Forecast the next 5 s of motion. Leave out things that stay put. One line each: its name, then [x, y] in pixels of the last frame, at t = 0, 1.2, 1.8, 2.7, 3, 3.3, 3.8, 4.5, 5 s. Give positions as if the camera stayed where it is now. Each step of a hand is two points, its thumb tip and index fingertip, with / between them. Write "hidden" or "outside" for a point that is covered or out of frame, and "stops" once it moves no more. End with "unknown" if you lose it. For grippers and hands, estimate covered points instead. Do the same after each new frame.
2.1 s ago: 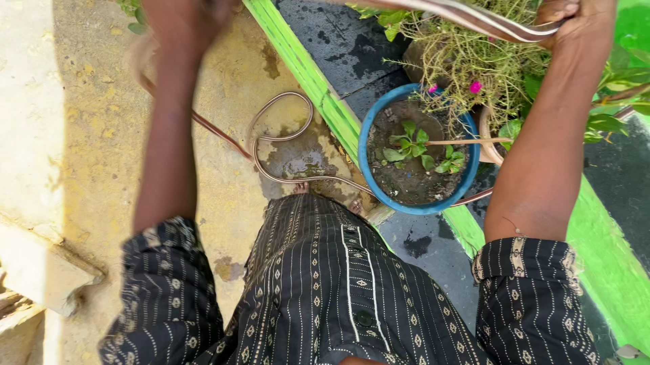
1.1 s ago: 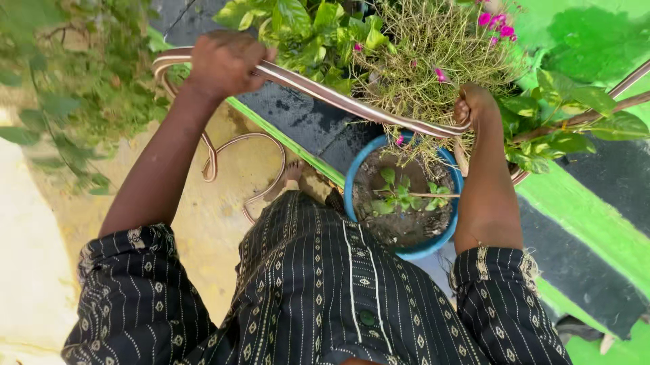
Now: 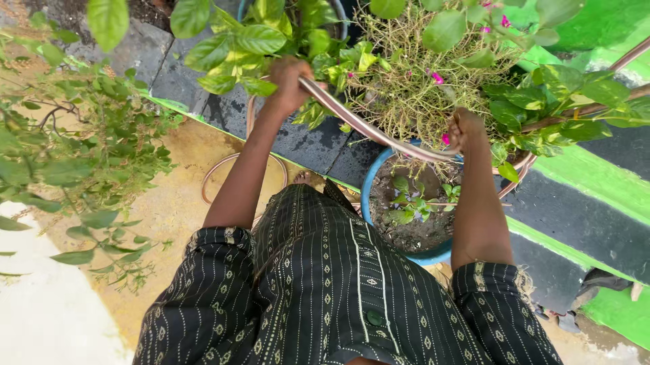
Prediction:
brown and white striped garden hose: [371, 132] [397, 142] [397, 134] [395, 136] [394, 138] [397, 139] [392, 135] [390, 130] [389, 124]
left hand: [317, 86]/[309, 80] [331, 161]/[340, 153] [330, 153]/[334, 154] [333, 152]/[338, 152] [334, 151]/[338, 152] [336, 149]/[339, 150] [331, 144]/[335, 144] [330, 138]/[332, 139] [326, 133]/[330, 135]
right hand: [458, 107]/[453, 119] [467, 63]/[452, 68] [461, 54]/[448, 63] [464, 44]/[471, 64] [454, 44]/[467, 66] [447, 60]/[462, 77] [450, 74]/[448, 98] [446, 72]/[453, 91] [446, 66]/[451, 86]

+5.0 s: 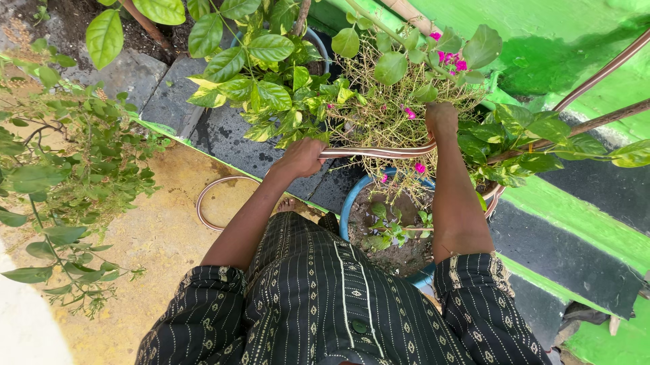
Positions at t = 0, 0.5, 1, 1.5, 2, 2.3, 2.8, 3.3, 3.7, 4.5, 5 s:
brown and white striped garden hose: [376, 152] [370, 147] [360, 136] [360, 136] [359, 139] [355, 142] [356, 146] [360, 149] stops
left hand: [315, 160]/[318, 162] [311, 156]/[317, 156] [304, 144]/[306, 143] [303, 141]/[305, 140] [302, 143]/[304, 142] [300, 145]/[301, 145] [302, 145]/[305, 143] [305, 147]/[307, 147] [307, 149]/[309, 148] stops
right hand: [428, 101]/[433, 118] [415, 105]/[417, 117] [400, 98]/[405, 113] [401, 100]/[406, 112] [400, 102]/[405, 110] [399, 105]/[404, 110] [400, 107]/[407, 108] [406, 112]/[411, 119] [409, 115]/[411, 110] [409, 104]/[412, 112] [410, 105]/[411, 117]

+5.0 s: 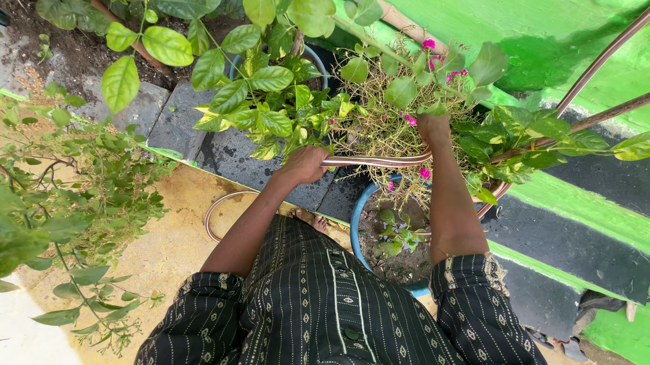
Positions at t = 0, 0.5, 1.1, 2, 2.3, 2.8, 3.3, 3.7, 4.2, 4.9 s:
brown and white striped garden hose: [378, 161] [377, 160] [376, 159] [377, 163] [372, 160] [342, 157] [339, 156] [340, 153] [339, 151] [335, 150]
left hand: [320, 168]/[325, 168] [319, 169]/[322, 168] [319, 169]/[322, 169] [320, 174]/[321, 173] [312, 172]/[315, 172] [289, 180]/[290, 175] stops
right hand: [421, 112]/[423, 124] [425, 110]/[422, 112] [424, 109]/[424, 116] [420, 108]/[425, 128] [412, 104]/[415, 117] [362, 72]/[370, 88] [354, 65]/[367, 81] [352, 61]/[367, 78] [351, 59]/[364, 76] [345, 61]/[362, 74]

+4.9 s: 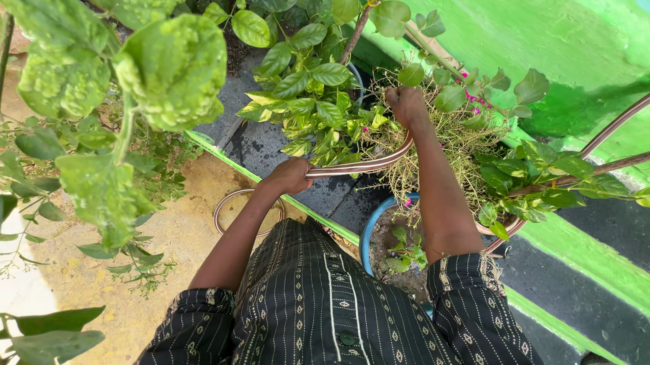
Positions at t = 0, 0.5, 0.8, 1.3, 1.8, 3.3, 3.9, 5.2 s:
brown and white striped garden hose: [362, 166] [361, 166] [359, 164] [361, 164] [358, 163] [373, 174] [409, 202] [425, 249]
left hand: [309, 184]/[310, 181] [307, 183]/[309, 180] [306, 181]/[308, 181] [306, 181]/[307, 179] [305, 181]/[304, 178] [322, 190]/[320, 188] [351, 209]/[351, 207] [370, 249]/[368, 245]
right hand: [387, 87]/[399, 102] [387, 87]/[396, 104] [385, 85]/[395, 100] [384, 85]/[396, 100] [376, 85]/[387, 98] [413, 103]/[419, 118] [458, 143]/[473, 152] [475, 206]/[487, 216]

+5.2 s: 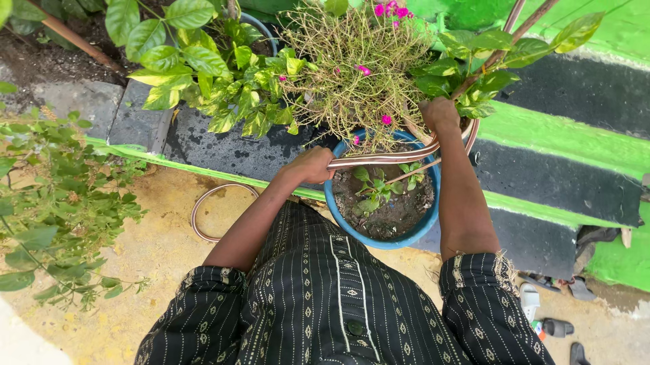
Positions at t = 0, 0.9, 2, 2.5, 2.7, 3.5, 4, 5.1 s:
brown and white striped garden hose: [386, 158] [368, 133] [369, 134] [371, 132] [370, 132] [368, 131] [365, 131] [359, 124]
left hand: [330, 175]/[328, 172] [311, 162]/[313, 162] [313, 162]/[314, 164] [314, 162]/[315, 163] [313, 162]/[315, 163] [310, 160]/[311, 161] [310, 157]/[310, 161] [304, 153]/[307, 153]
right hand: [422, 100]/[438, 106] [395, 62]/[411, 72] [400, 63]/[415, 71] [401, 60]/[414, 68] [401, 59]/[414, 68] [399, 57]/[413, 69] [400, 55]/[413, 71] [397, 56]/[406, 69]

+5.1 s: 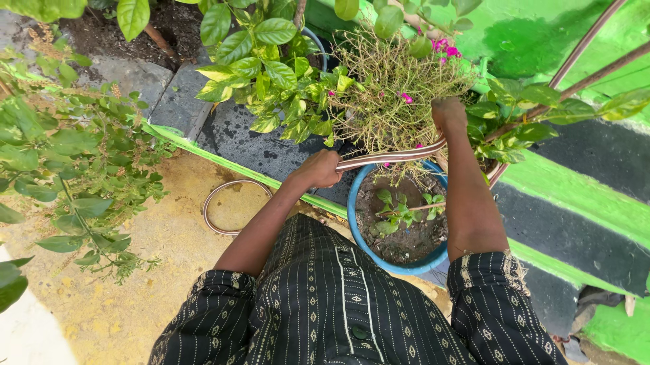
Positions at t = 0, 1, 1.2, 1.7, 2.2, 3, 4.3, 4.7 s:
brown and white striped garden hose: [391, 156] [375, 126] [374, 119] [369, 112] [369, 111] [371, 114] [394, 150] [412, 136]
left hand: [334, 175]/[336, 176] [325, 150]/[323, 153] [322, 144]/[321, 150] [320, 136]/[320, 142] [322, 135]/[322, 139] [321, 137]/[322, 140] [410, 95]/[406, 119] [431, 79]/[436, 108]
right hand: [437, 98]/[443, 111] [414, 75]/[420, 83] [412, 76]/[411, 84] [409, 74]/[407, 80] [403, 80]/[404, 88] [412, 94]/[411, 95] [423, 84]/[422, 102] [439, 78]/[428, 84]

